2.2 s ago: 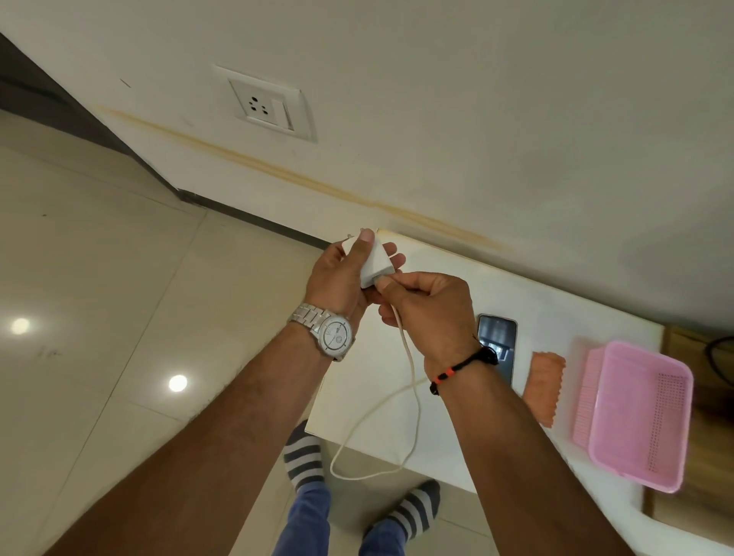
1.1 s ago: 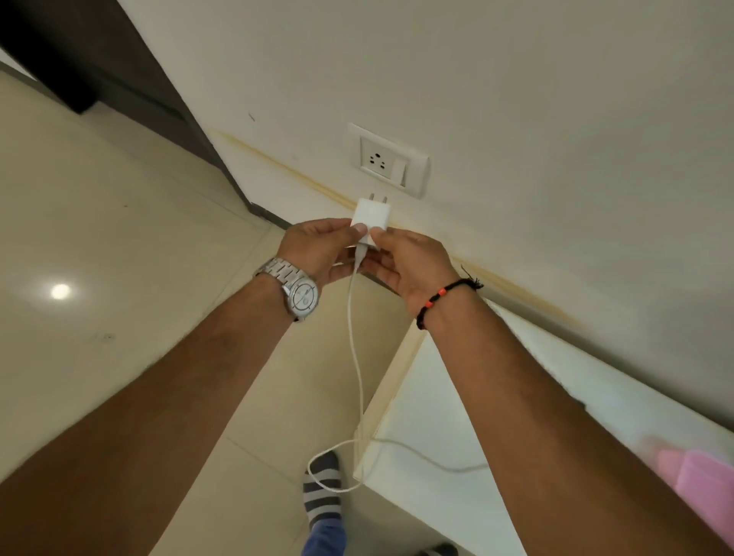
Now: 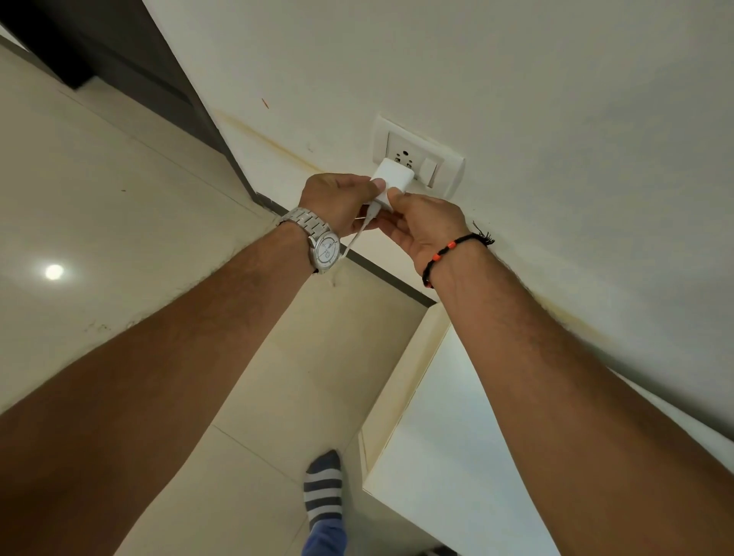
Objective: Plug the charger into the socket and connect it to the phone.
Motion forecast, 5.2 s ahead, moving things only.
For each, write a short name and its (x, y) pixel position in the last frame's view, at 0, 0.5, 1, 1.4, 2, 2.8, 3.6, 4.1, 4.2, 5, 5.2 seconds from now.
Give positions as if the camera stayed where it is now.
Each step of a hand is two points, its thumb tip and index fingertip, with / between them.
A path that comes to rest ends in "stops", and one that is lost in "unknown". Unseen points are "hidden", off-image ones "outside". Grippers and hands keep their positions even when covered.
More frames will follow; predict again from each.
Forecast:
white charging cable: (350, 244) (349, 298) (380, 332) (466, 391) (502, 414) (466, 361) (480, 393) (466, 397) (467, 395) (474, 394) (439, 432)
black smartphone: (576, 448) (576, 448) (576, 448) (576, 448) (576, 448) (576, 448) (576, 448) (572, 457) (567, 456) (597, 378) (600, 380)
left hand: (379, 189)/(374, 195) (385, 171)/(382, 191) (383, 315)/(392, 333) (457, 414)/(462, 414) (557, 457)/(506, 459) (469, 387)/(486, 387) (543, 480)/(527, 476) (571, 455)/(554, 467) (574, 459)/(550, 464) (614, 387)/(602, 392) (617, 392)/(604, 395)
right hand: (387, 201)/(387, 201) (391, 189)/(391, 189) (419, 319)/(382, 333) (487, 382)/(458, 384) (532, 412)/(517, 384) (697, 531)/(672, 512) (619, 481)/(609, 487) (619, 493)/(599, 482) (609, 493)/(583, 478) (674, 487)/(644, 495) (666, 483)/(630, 488)

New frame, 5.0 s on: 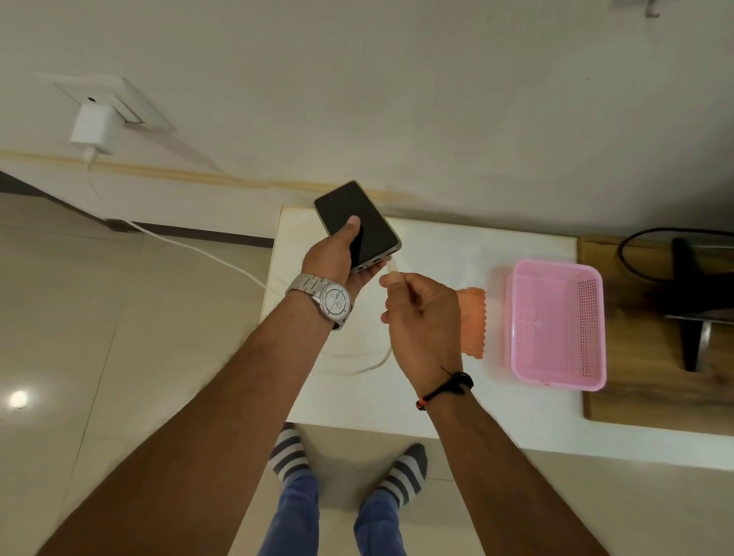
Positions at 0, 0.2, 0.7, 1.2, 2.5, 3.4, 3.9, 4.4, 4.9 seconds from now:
white charging cable: (266, 287) (244, 331) (252, 323) (245, 333) (206, 345) stops
black smartphone: (358, 225) (359, 225) (355, 227) (356, 219) (373, 304) (374, 308) (376, 309) (373, 308) (371, 318)
left hand: (361, 223)/(364, 234) (362, 225)/(365, 235) (358, 227)/(361, 238) (360, 222)/(359, 228) (345, 307)/(356, 313) (347, 314)/(357, 320) (347, 315)/(356, 311) (352, 301)/(344, 275) (360, 285)/(365, 267)
right hand: (397, 273)/(385, 292) (389, 273)/(371, 292) (383, 278)/(362, 294) (382, 282)/(360, 294) (397, 316)/(394, 292) (399, 319)/(386, 311) (399, 319)/(390, 304) (380, 366)/(389, 367) (368, 365)/(370, 372)

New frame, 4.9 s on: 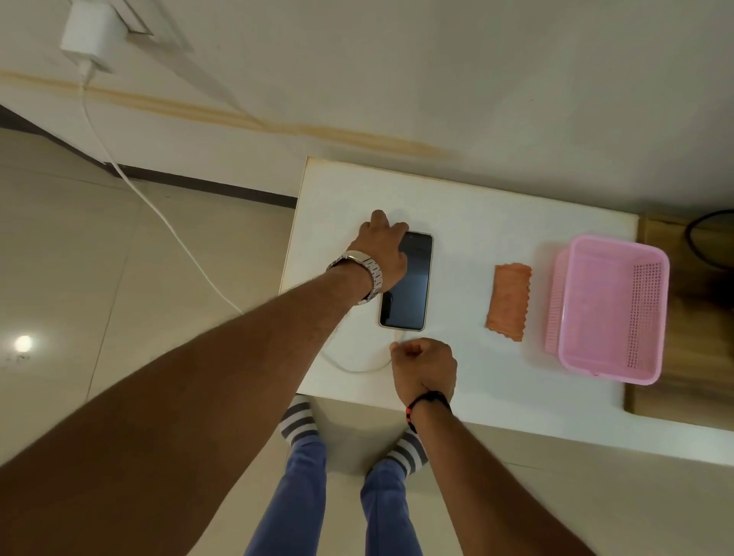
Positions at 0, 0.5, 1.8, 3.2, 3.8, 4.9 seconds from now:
white charging cable: (235, 307) (235, 307) (179, 309) (253, 313) stops
left hand: (394, 252)/(398, 233) (394, 249)/(385, 209) (74, 19)/(108, 68) (8, 62)/(36, 36) (17, 90)/(49, 88) (352, 337)/(351, 345)
right hand: (397, 341)/(398, 348) (393, 341)/(403, 347) (72, 89)/(84, 112) (168, 123)/(129, 48) (186, 111)/(166, 90) (422, 349)/(419, 352)

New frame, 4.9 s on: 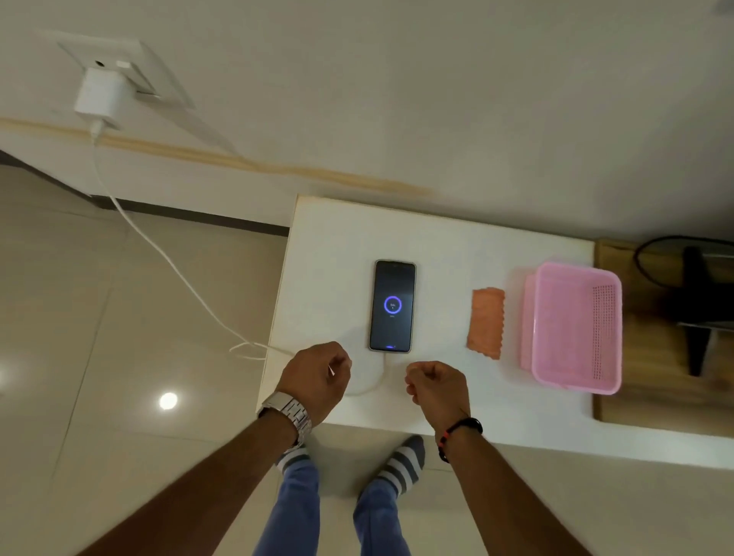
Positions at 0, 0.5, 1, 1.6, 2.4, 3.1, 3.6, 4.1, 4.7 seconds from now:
white charging cable: (248, 343) (248, 343) (242, 348) (186, 468) (236, 362) (292, 383) (279, 388) (290, 378) (297, 375)
left hand: (345, 363)/(345, 370) (351, 392)/(349, 382) (340, 405)/(338, 389) (279, 481)/(265, 494) (344, 424)/(343, 412) (339, 479)/(340, 460) (353, 446)/(345, 444) (365, 445)/(351, 448) (381, 435)/(371, 441)
right hand: (411, 371)/(407, 374) (380, 384)/(383, 391) (369, 370)/(373, 386) (371, 374)/(373, 388) (369, 374)/(372, 380) (369, 376)/(373, 379) (371, 380)/(371, 385) (371, 380)/(372, 385) (379, 379)/(383, 380)

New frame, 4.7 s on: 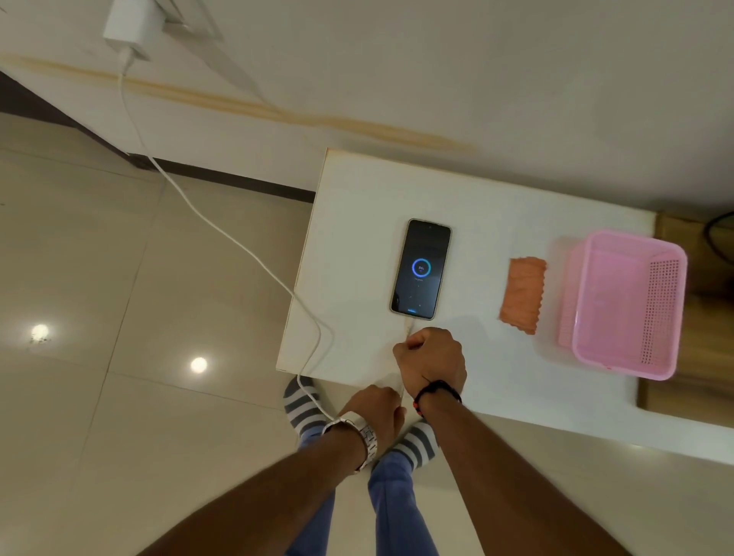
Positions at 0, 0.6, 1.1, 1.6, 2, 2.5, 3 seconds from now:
white charging cable: (318, 327) (325, 326) (323, 297) (385, 269) stops
orange cloth: (523, 295) (523, 295) (523, 295) (529, 290) (526, 295) (617, 300) (642, 304)
left hand: (401, 401)/(390, 407) (408, 402)/(395, 407) (418, 399)/(394, 385) (529, 269)/(524, 250) (533, 264)/(526, 259) (606, 273)/(618, 260) (615, 264)/(599, 223)
right hand: (402, 344)/(406, 345) (412, 344)/(413, 344) (440, 336)/(443, 340) (516, 325)/(522, 324) (527, 316)/(525, 322) (615, 330)/(627, 330) (610, 320)/(613, 319)

